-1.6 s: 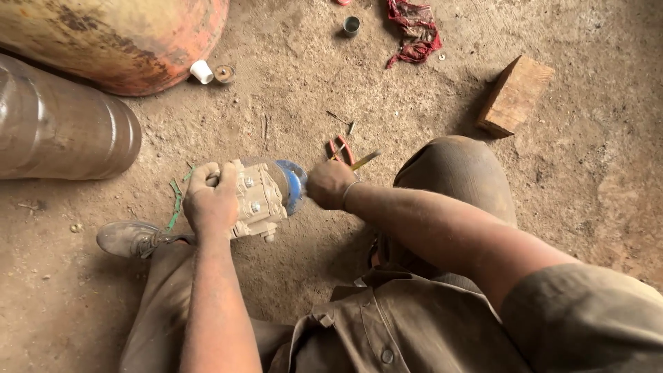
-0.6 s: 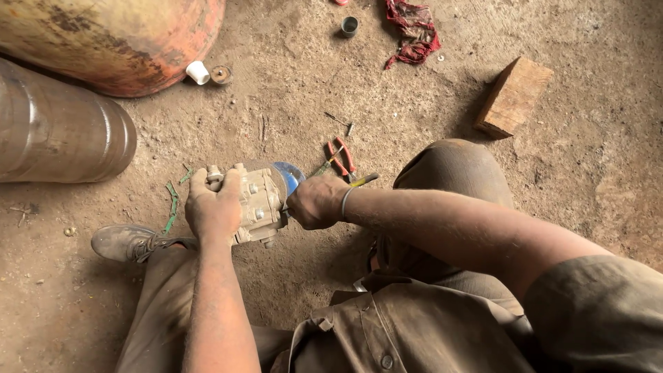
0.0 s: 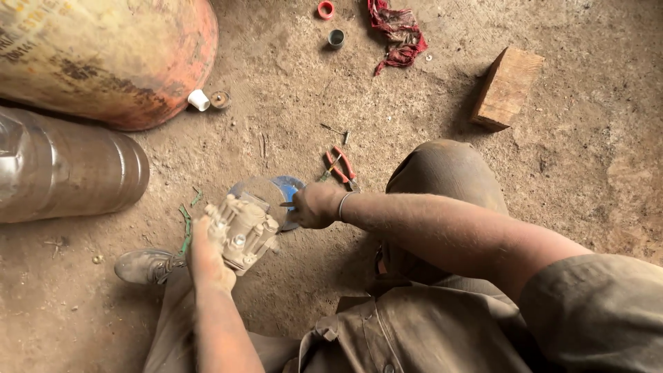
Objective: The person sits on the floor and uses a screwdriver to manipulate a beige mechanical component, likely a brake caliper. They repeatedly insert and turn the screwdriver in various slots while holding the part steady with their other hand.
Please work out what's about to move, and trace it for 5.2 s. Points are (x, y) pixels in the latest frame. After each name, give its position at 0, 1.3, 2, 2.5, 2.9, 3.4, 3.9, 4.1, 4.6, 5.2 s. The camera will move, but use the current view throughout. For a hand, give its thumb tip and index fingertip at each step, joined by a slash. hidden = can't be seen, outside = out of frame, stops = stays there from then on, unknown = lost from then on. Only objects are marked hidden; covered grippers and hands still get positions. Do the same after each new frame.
beige dusty mechanical valve body: (240, 232) (253, 220) (232, 225) (231, 219) (234, 233) (230, 238) (240, 230) stops
screwdriver-like blade tool with yellow handle: (314, 202) (302, 214) (323, 201) (332, 200) (330, 212) (335, 214) (305, 218) (295, 215) (288, 211) (289, 231)
left hand: (208, 217)/(217, 210) (266, 224)/(255, 238) (220, 236)/(218, 246) (239, 224)/(235, 232) (198, 236)/(201, 236) (190, 241)/(194, 245) (212, 223)/(219, 231) stops
right hand: (295, 222)/(309, 215) (292, 233)/(281, 206) (302, 209)/(313, 210) (308, 220)/(319, 225) (334, 220)/(341, 210) (348, 229)/(358, 226) (315, 232)/(296, 206) (303, 225)/(288, 203) (301, 222)/(281, 199) (283, 237)/(277, 229)

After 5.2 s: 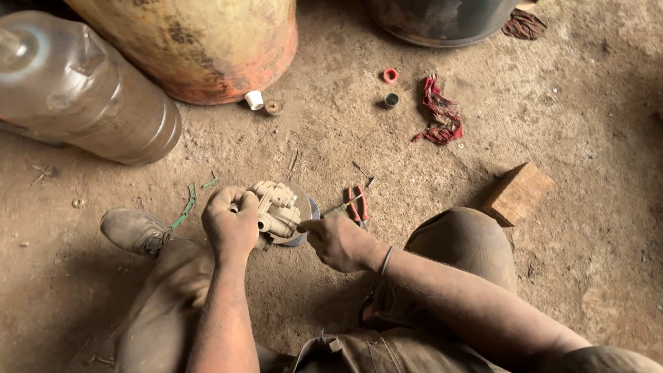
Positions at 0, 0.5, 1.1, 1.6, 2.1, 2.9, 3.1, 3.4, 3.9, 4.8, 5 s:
beige dusty mechanical valve body: (265, 212) (265, 211) (268, 207) (265, 206) (263, 207) (265, 208) (265, 209) (264, 207) (266, 207) (271, 204) (274, 197)
screwdriver-like blade tool with yellow handle: (311, 229) (310, 236) (313, 227) (314, 211) (310, 211) (312, 212) (314, 214) (315, 214) (307, 222) (321, 225) (348, 224)
left hand: (246, 195)/(247, 200) (241, 195)/(243, 199) (242, 195)/(245, 200) (237, 194)/(241, 200) (238, 193)/(242, 196) (237, 193)/(241, 196) (238, 192)/(242, 198) (238, 194)/(242, 200) (241, 192)/(243, 197) (257, 197)/(254, 199) (299, 215)/(293, 218)
right hand: (306, 232)/(298, 224) (310, 235)/(303, 224) (319, 242)/(312, 230) (317, 218)/(315, 205) (318, 214)/(312, 207) (321, 222)/(310, 202) (324, 222)/(310, 203) (325, 219)/(311, 203) (310, 231)/(307, 224) (332, 236)/(331, 240) (356, 236)/(362, 241)

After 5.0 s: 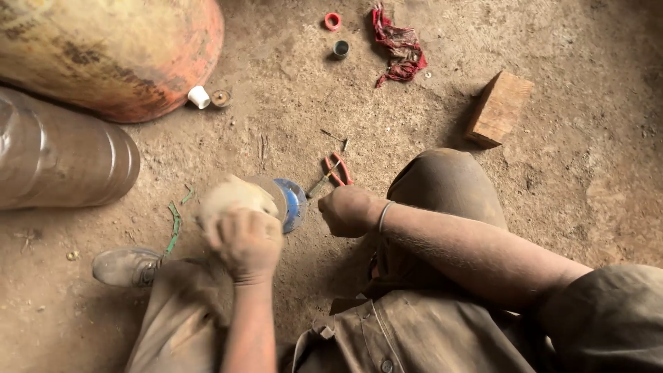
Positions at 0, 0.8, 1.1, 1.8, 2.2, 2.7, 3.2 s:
beige dusty mechanical valve body: (236, 207) (230, 223) (217, 212) (222, 202) (222, 201) (220, 208) (220, 206)
screwdriver-like blade tool with yellow handle: (325, 207) (315, 209) (298, 219) (281, 212) (286, 212) (268, 234) (272, 221)
left hand: (268, 216)/(263, 221) (197, 217)/(201, 220) (182, 202)/(185, 210) (194, 176)/(200, 188) (194, 175)/(198, 187) (191, 191)/(197, 203) (192, 187)/(197, 198)
right hand: (336, 217)/(344, 219) (315, 216)/(321, 217) (300, 229)/(295, 222) (279, 211)/(302, 228) (284, 216)/(299, 231) (263, 243)/(265, 256) (279, 231)/(290, 236)

